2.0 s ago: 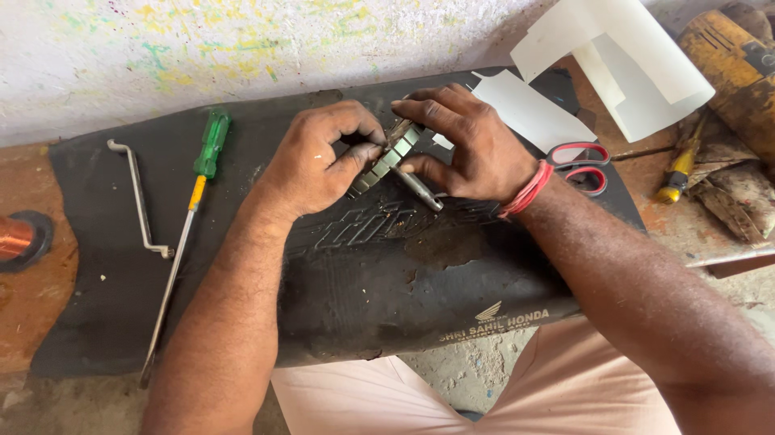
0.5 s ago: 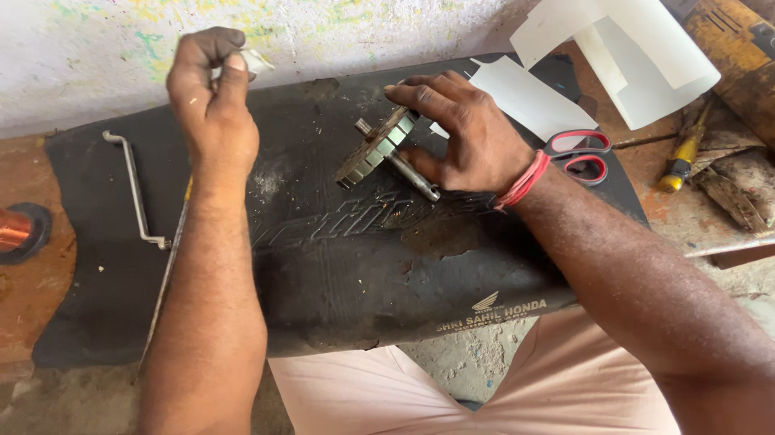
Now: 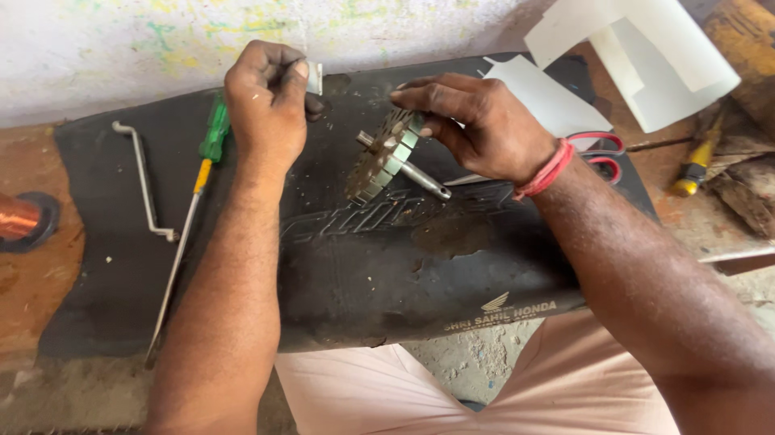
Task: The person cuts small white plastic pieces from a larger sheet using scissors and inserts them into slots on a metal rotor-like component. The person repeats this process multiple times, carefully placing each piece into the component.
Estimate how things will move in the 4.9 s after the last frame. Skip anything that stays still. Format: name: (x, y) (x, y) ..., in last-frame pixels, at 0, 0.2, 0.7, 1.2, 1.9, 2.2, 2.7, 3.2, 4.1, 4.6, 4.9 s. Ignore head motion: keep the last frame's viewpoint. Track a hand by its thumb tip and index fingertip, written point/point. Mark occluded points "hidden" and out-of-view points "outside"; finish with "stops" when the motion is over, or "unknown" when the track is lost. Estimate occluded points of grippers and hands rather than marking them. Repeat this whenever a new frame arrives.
slotted metal rotor with shaft: (385, 155) (382, 152) (382, 152) (382, 152) (382, 152) (382, 152) (389, 153) (318, 114) (284, 124) stops
small white plastic piece: (312, 79) (312, 72) (366, 88) (387, 49) (397, 75) (400, 86) (441, 45) (437, 53) (411, 50) (409, 80) (426, 88)
left hand: (303, 60)/(300, 59) (306, 67)/(300, 44) (363, 88)/(355, 74) (387, 50)/(386, 35) (397, 60)/(387, 75) (402, 61)/(383, 87) (393, 187)/(415, 82) (335, 141)/(338, 40) (416, 73)/(391, 33) (420, 81)/(407, 86) (440, 98)/(440, 73)
right hand: (422, 128)/(399, 97) (428, 124)/(413, 85) (410, 79)/(410, 58) (404, 48)/(402, 40) (404, 79)/(407, 60) (410, 79)/(411, 55) (457, 38)/(460, 10) (450, 46)/(452, 25) (429, 51)/(426, 25) (450, 27)/(450, 16) (577, 145)/(564, 130)

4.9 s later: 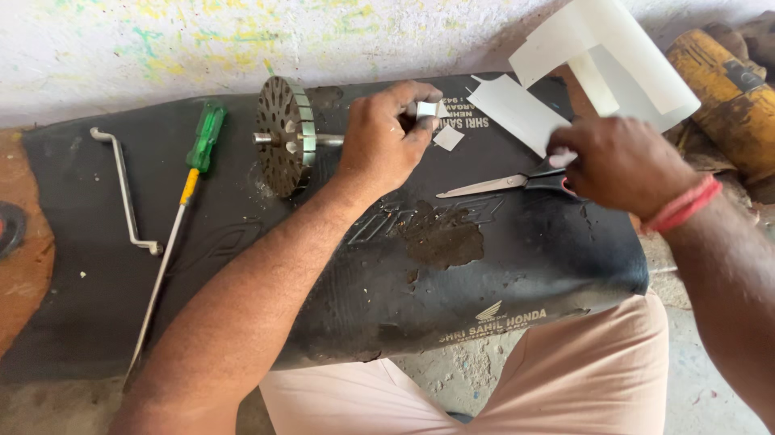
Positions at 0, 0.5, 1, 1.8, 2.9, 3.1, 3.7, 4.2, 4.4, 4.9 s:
small white plastic piece: (425, 110) (416, 108) (418, 108) (405, 102) (396, 78) stops
scissors with red and black handles: (518, 181) (521, 179) (491, 82) (449, 121) (450, 122) (435, 132) (428, 140) stops
left hand: (437, 120)/(439, 98) (424, 113)/(430, 93) (414, 114)/(420, 101) (414, 103)/(413, 102) (394, 73)/(399, 76) (396, 76)/(399, 73) (390, 76)/(389, 66) stops
right hand: (558, 168)/(546, 154) (570, 182)/(549, 161) (493, 135)/(496, 88) (462, 173)/(461, 133) (478, 165)/(446, 144) (470, 175)/(437, 151) (452, 191)/(432, 156) (453, 195)/(432, 159) stops

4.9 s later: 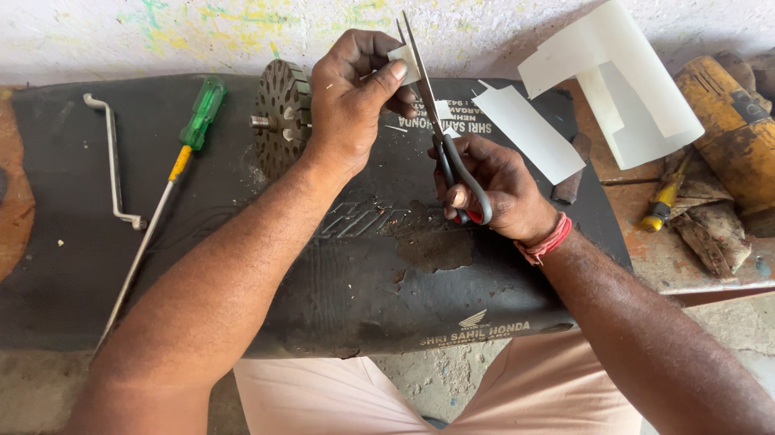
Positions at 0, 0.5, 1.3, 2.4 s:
small white plastic piece: (404, 64) (403, 63) (401, 63) (428, 89)
scissors with red and black handles: (437, 128) (437, 128) (438, 129) (450, 118)
left hand: (400, 66)/(398, 53) (399, 65)/(397, 53) (397, 66)/(395, 54) (427, 90)/(422, 77)
right hand: (451, 198)/(433, 157) (446, 198)/(434, 158) (445, 196)/(436, 158) (468, 182)/(445, 153)

